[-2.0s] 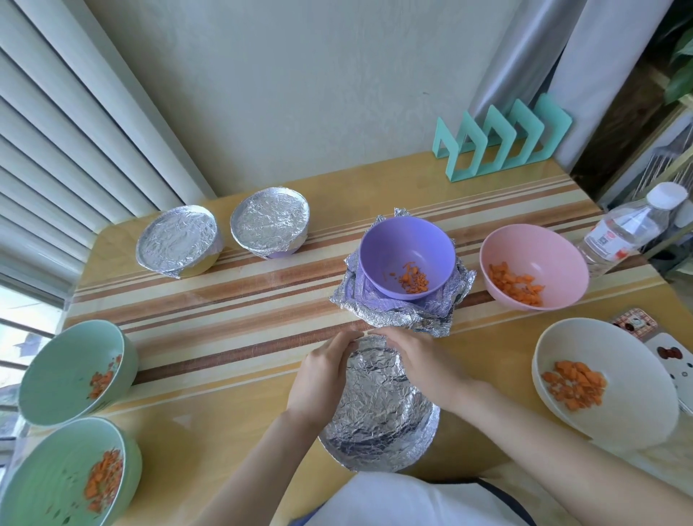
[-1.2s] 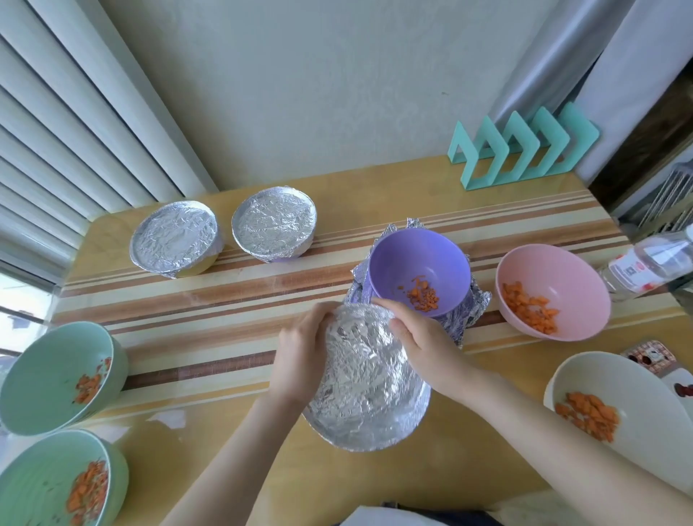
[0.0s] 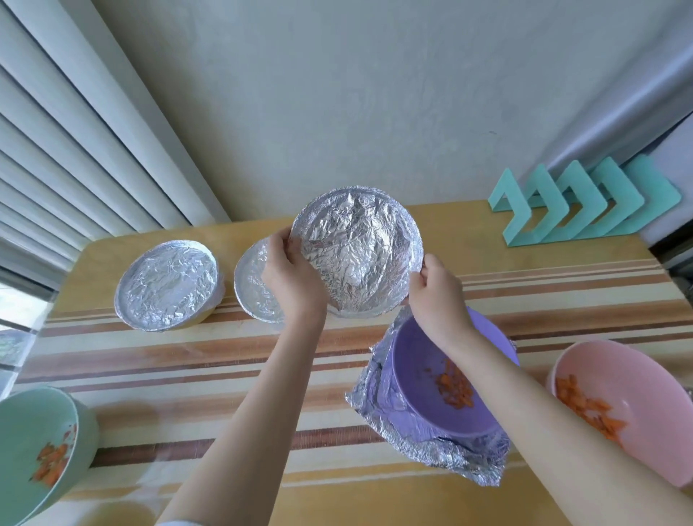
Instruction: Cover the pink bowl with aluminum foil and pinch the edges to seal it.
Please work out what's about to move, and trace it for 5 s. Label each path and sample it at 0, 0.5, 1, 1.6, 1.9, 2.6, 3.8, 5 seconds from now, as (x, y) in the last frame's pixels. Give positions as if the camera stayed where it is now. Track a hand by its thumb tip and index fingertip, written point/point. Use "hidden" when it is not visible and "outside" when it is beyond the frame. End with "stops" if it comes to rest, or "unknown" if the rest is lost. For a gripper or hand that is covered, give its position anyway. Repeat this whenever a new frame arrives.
foil-covered white bowl: (356, 252) (380, 243) (385, 249) stops
purple bowl with carrot pieces: (449, 375) (449, 375) (449, 375) (456, 375) (482, 372) (517, 367) outside outside
pink bowl with carrot pieces: (626, 407) (626, 407) (626, 407) (626, 407) (626, 407) (626, 407) (623, 402) outside
aluminum foil sheet: (422, 418) (422, 418) (422, 418) (422, 418) (441, 401) (361, 346) (416, 365) (389, 459)
left hand: (286, 237)/(294, 230) (309, 320)/(312, 308) (303, 322)/(313, 306) (384, 385)/(371, 374) (390, 375)/(387, 373) (275, 355)/(283, 361) (299, 387)/(308, 393) (276, 476)/(288, 485)
right hand: (419, 270)/(422, 282) (426, 256)/(432, 258) (440, 261)/(425, 266) (511, 356)/(513, 366) (532, 363)/(543, 386) (535, 371)/(528, 377) (572, 449)/(580, 449) outside

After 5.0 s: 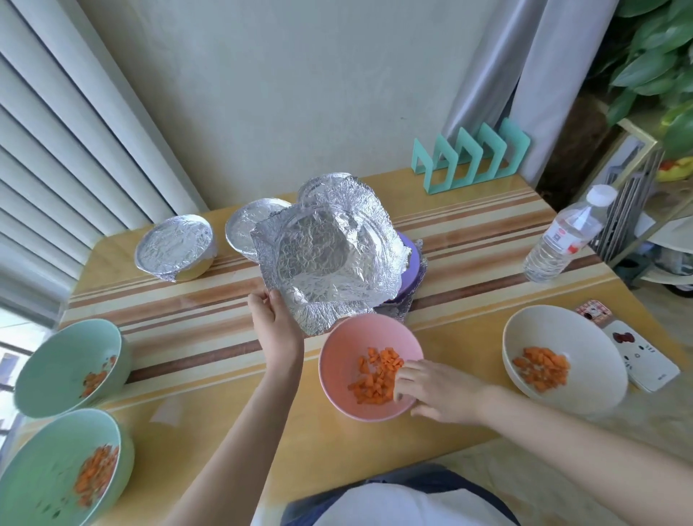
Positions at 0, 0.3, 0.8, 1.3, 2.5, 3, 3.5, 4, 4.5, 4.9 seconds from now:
aluminum foil sheet: (330, 255) (360, 289) (376, 360) (376, 373) (375, 368) (372, 385) (372, 375) (370, 367) (374, 379) (375, 386)
left hand: (269, 290)/(277, 297) (293, 308)/(298, 318) (310, 366)/(310, 374) (312, 385)/(311, 391) (319, 349)/(310, 366) (304, 354)/(306, 379) (330, 348)/(329, 343) (359, 365)/(351, 332) (349, 346)/(350, 320) (352, 337)/(363, 321)
right hand: (408, 407)/(395, 395) (438, 302)/(419, 304) (430, 351)/(443, 361) (435, 349)/(440, 363) (433, 346)/(436, 360) (427, 352)/(431, 372) (413, 349)/(401, 335) (391, 369)/(388, 327) (398, 341)/(391, 317) (384, 337)/(362, 316)

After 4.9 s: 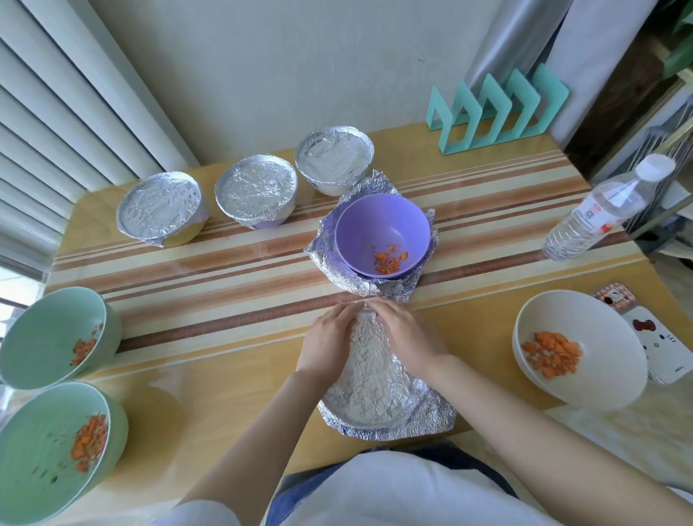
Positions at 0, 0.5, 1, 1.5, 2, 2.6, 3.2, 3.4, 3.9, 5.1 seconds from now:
pink bowl with carrot pieces: (372, 367) (373, 363) (375, 347) (381, 351) (385, 359) (387, 350) (388, 347) (391, 347) (382, 358) (381, 374)
aluminum foil sheet: (375, 369) (374, 370) (375, 352) (378, 357) (380, 365) (379, 364) (379, 365) (381, 362) (376, 362) (378, 357)
left hand: (352, 317)/(364, 300) (344, 315)/(356, 307) (320, 347)/(327, 320) (332, 317)/(345, 303) (332, 323)/(343, 315) (347, 310)/(359, 306) (340, 314)/(356, 306) (337, 315)/(348, 308) (328, 323)/(343, 329) (370, 411)/(363, 397)
right hand: (386, 318)/(364, 294) (390, 315)/(367, 302) (398, 327)/(383, 295) (410, 311)/(400, 296) (408, 316)/(399, 302) (391, 308)/(368, 294) (391, 302)/(379, 284) (407, 315)/(403, 293) (417, 323)/(408, 310) (380, 415)/(376, 355)

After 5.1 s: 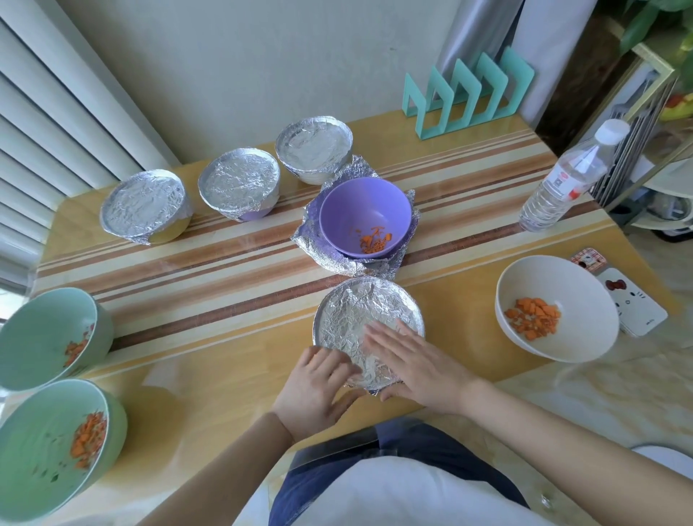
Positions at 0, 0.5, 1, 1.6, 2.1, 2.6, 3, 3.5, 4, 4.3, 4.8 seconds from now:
pink bowl with carrot pieces: (368, 332) (367, 333) (381, 343) (386, 338) (389, 348) (392, 351) (383, 340) (380, 346) stops
aluminum foil sheet: (368, 330) (367, 333) (381, 343) (386, 338) (389, 348) (392, 351) (383, 340) (380, 346) stops
left hand: (363, 380)/(356, 368) (319, 321)/(316, 307) (330, 310)/(338, 303) (349, 290)/(354, 286) (357, 293)/(363, 289) (362, 295)/(366, 293) (346, 291)/(353, 286) (349, 290)/(358, 289) (354, 294)/(358, 294) (348, 294)/(354, 295) (348, 295)/(360, 292)
right hand: (373, 384)/(366, 330) (411, 315)/(418, 295) (418, 296)/(417, 280) (381, 277)/(370, 276) (382, 287)/(368, 289) (387, 294)/(373, 293) (387, 284)/(375, 285) (379, 286)/(359, 287) (380, 294)/(371, 296) (383, 292)/(375, 291) (382, 292)/(375, 299)

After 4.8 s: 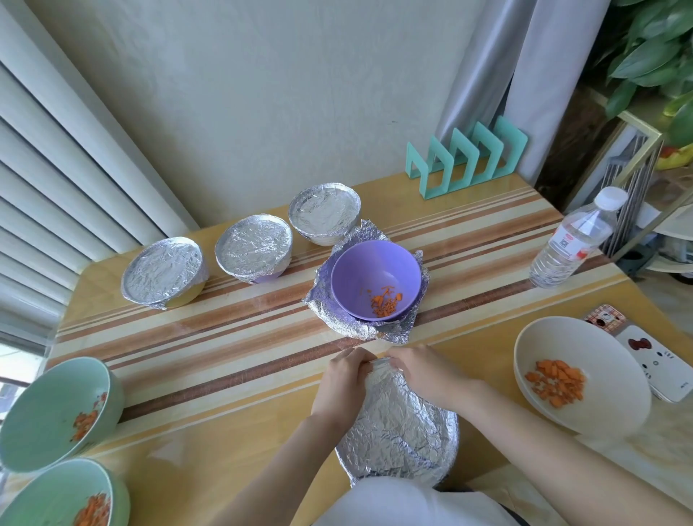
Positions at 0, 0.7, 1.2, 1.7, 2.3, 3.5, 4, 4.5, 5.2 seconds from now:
pink bowl with carrot pieces: (396, 424) (395, 426) (391, 426) (389, 424) (389, 426) (384, 425) (383, 416) (391, 419) (394, 426)
aluminum foil sheet: (396, 424) (395, 426) (391, 426) (389, 424) (389, 426) (384, 425) (383, 416) (391, 419) (394, 426)
left hand: (361, 362)/(374, 359) (361, 364)/(373, 358) (355, 365)/(362, 365) (353, 366)/(364, 363) (350, 369)/(361, 366) (341, 371)/(352, 368) (336, 369)/(347, 366) (348, 365)/(359, 364) (353, 369)/(365, 364)
right hand: (395, 358)/(389, 365) (396, 362)/(375, 357) (398, 363)/(384, 365) (386, 357)/(371, 357) (387, 360)/(384, 374) (388, 361)/(372, 353) (394, 353)/(377, 342) (387, 356)/(369, 348) (378, 359)/(371, 366)

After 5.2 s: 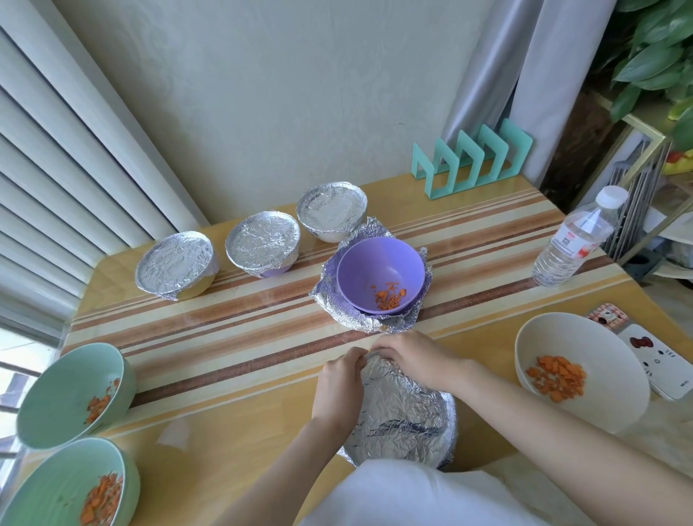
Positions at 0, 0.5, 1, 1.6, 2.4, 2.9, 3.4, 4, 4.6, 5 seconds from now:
pink bowl with carrot pieces: (396, 413) (396, 413) (391, 410) (396, 415) (390, 410) (389, 411) (390, 412) (391, 411) (384, 398) (390, 410)
aluminum foil sheet: (396, 413) (396, 413) (391, 410) (396, 415) (390, 410) (389, 411) (390, 412) (391, 411) (384, 398) (390, 410)
left hand: (357, 358)/(369, 354) (358, 357)/(368, 359) (350, 358)/(360, 356) (359, 356)/(368, 355) (351, 359)/(360, 356) (355, 357)/(365, 355) (354, 357)/(364, 353) (352, 360)/(364, 356) (337, 354)/(350, 349) (351, 356)/(354, 362)
right hand: (382, 350)/(375, 356) (395, 346)/(382, 342) (393, 351)/(377, 344) (381, 350)/(370, 354) (405, 350)/(383, 341) (396, 350)/(378, 344) (395, 353)/(369, 350) (400, 356)/(373, 345) (393, 343)/(380, 335) (394, 346)/(380, 344)

